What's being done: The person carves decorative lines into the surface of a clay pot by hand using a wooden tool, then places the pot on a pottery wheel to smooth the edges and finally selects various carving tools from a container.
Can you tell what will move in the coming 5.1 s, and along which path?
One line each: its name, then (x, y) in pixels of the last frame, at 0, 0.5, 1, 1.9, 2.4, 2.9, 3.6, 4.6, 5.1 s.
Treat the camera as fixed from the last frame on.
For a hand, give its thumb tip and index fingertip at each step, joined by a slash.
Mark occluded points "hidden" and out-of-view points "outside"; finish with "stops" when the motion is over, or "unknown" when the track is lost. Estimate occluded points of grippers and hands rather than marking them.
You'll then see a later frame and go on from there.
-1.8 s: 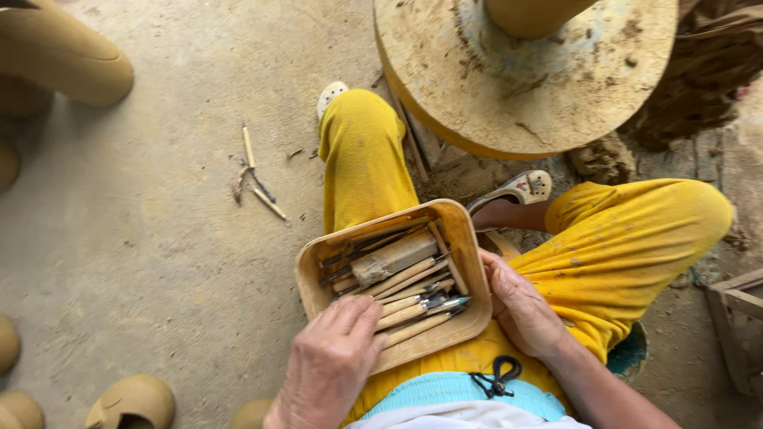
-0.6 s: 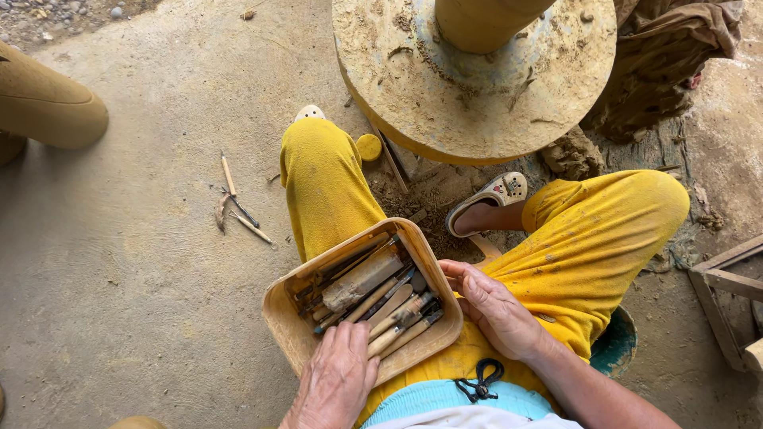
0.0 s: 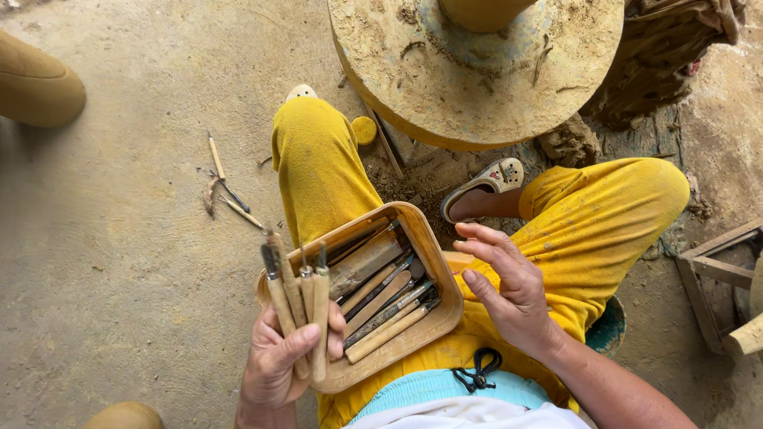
bunch of wooden-handled carving tools: (300, 307) (311, 314) (328, 310) (325, 314) (323, 325) (335, 323) (342, 325) (337, 304) (341, 302)
left hand: (314, 328)/(322, 290) (327, 313)/(340, 270) (353, 312)/(370, 278) (349, 317)/(367, 283) (345, 316)/(365, 283) (356, 326)/(376, 296) (360, 330)/(372, 292) (360, 310)/(371, 295) (365, 312)/(368, 321)
right hand: (463, 273)/(458, 245) (409, 317)/(387, 284) (400, 287)/(381, 269) (400, 291)/(376, 266) (397, 281)/(390, 267) (408, 311)/(404, 305) (391, 310)/(381, 303) (378, 339)/(356, 322) (362, 336)/(334, 305)

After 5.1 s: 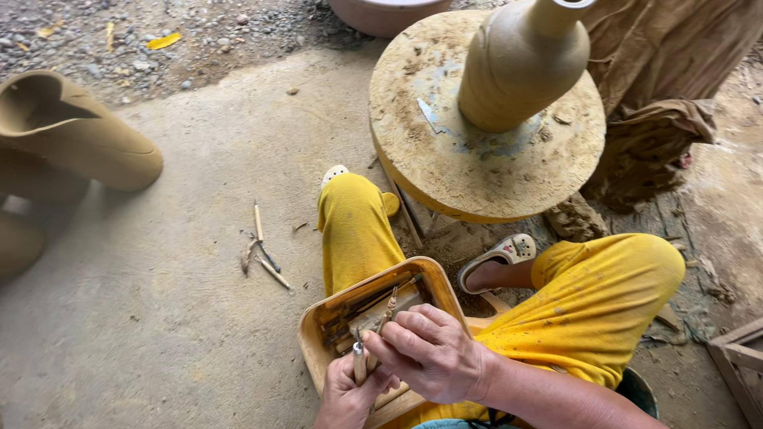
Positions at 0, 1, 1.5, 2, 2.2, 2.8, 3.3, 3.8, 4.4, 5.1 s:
pointed wooden modelling stick: hidden (477, 303) (507, 292) (457, 314) (466, 316) (480, 318) (482, 316) (480, 324) (481, 320) (471, 325)
bunch of wooden-handled carving tools: (370, 348) (342, 357) (340, 350) (386, 361) (412, 362) (427, 374) (427, 374) hidden hidden hidden
left hand: (389, 366)/(391, 376) (359, 363)/(359, 333) (353, 353)/(353, 326) (383, 362)/(377, 329) (398, 373)/(394, 337) (410, 383)/(408, 353) (417, 383)/(412, 361) (405, 376)/(394, 344) (410, 370)/(403, 340) (400, 378)/(404, 341)
right hand: (389, 369)/(367, 336) (471, 301)/(449, 313) (486, 286)/(461, 277) (431, 334)/(429, 282) (440, 331)/(438, 282) (453, 333)/(446, 281) (455, 332)/(448, 281) (457, 349)/(450, 291) (456, 339)/(450, 284) (451, 353)/(443, 290)

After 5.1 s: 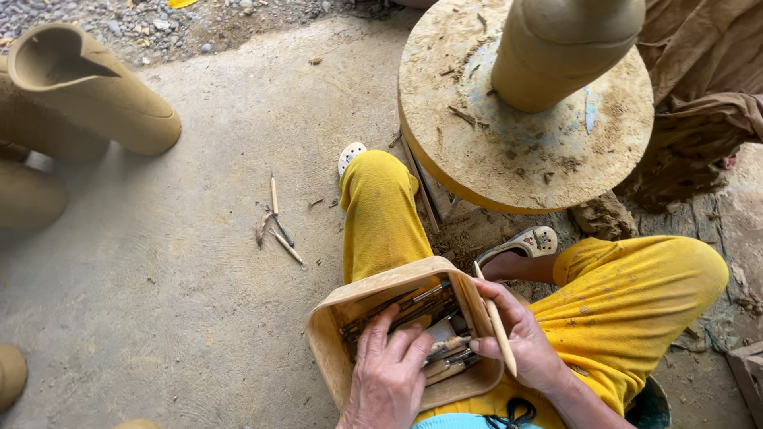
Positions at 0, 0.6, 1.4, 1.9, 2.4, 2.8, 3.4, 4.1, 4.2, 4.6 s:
thin dark metal carving tool: hidden hidden hidden (346, 299) (354, 311) (357, 311) (382, 311) hidden hidden hidden
left hand: (417, 366)/(424, 330) (425, 381)/(422, 320) (424, 369)/(400, 318) (335, 303)/(324, 292) (340, 310)/(323, 301) (339, 306)/(328, 295) (383, 320)/(375, 312) (405, 358)/(425, 319) (398, 341)/(414, 302) (419, 388)/(425, 320)
right hand: (472, 348)/(468, 283) (472, 366)/(466, 293) (474, 349)/(473, 288) (471, 335)/(469, 280) (469, 333)/(469, 278) (470, 331)/(469, 278) (470, 330)/(470, 276) (471, 351)/(465, 289) (470, 344)/(466, 288) (471, 330)/(466, 288)

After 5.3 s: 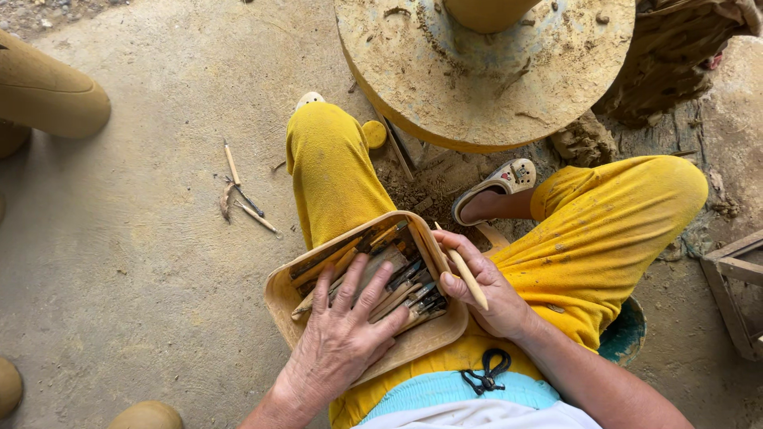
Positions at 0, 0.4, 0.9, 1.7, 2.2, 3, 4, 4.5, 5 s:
pointed wooden modelling stick: (463, 269) (460, 268) (458, 270) (449, 248) (449, 248) (448, 253) (454, 254) (488, 225) (511, 246)
left hand: (395, 342)/(399, 313) (397, 352)/(408, 337) (377, 331)/(395, 310) (360, 311)/(380, 282) (388, 332)/(387, 311) (373, 326)/(395, 294) (352, 295)/(368, 270) (349, 293)/(353, 265) (355, 290)/(360, 261)
right hand: (442, 278)/(432, 237) (440, 279)/(429, 238) (433, 280)/(425, 238) (427, 273)/(418, 231) (429, 272)/(419, 228) (428, 275)/(417, 232) (433, 274)/(423, 232) (483, 228)/(449, 215) (520, 234)/(490, 250)

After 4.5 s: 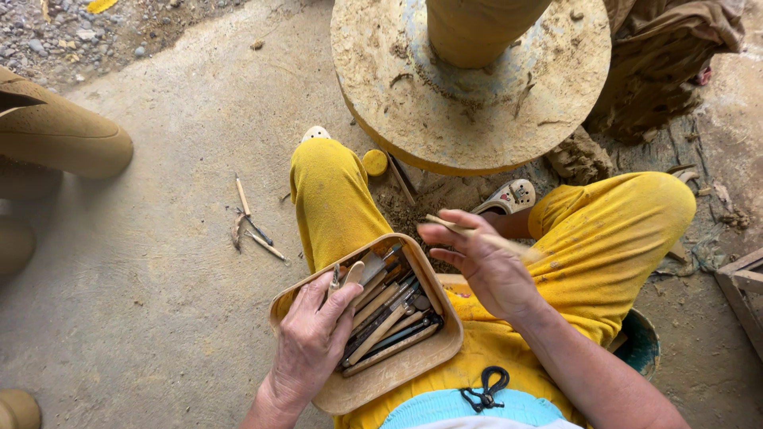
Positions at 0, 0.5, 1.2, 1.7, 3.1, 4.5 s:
tan plastic tool container: (366, 323) (369, 318) (331, 304) (176, 320) (294, 199) (294, 199)
pointed wooden modelling stick: (483, 238) (506, 258) (541, 247) (548, 216) (378, 182) hidden
slim wooden-handled carving tool: (267, 247) (267, 247) (267, 247) (267, 247) (261, 249) (294, 220)
left hand: (351, 308)/(354, 281) (356, 305)/(361, 276) (284, 345)/(294, 331) (203, 353)/(211, 342) (285, 264)/(275, 268) (316, 240)/(312, 238)
right hand: (477, 241)/(445, 229) (514, 246)/(486, 263) (521, 239)/(507, 229) (528, 204)/(518, 202) (352, 243)/(342, 226) unknown

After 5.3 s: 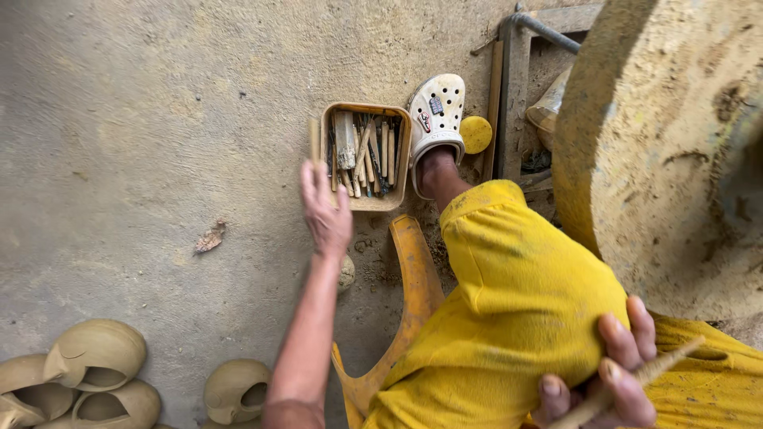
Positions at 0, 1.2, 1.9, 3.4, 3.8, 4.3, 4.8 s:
pointed wooden modelling stick: (629, 384) outside outside outside outside outside outside
left hand: (339, 186)/(316, 161) outside outside outside/(424, 295) outside/(455, 376) outside/(374, 344) outside
right hand: (554, 367)/(608, 351) outside outside outside outside outside outside

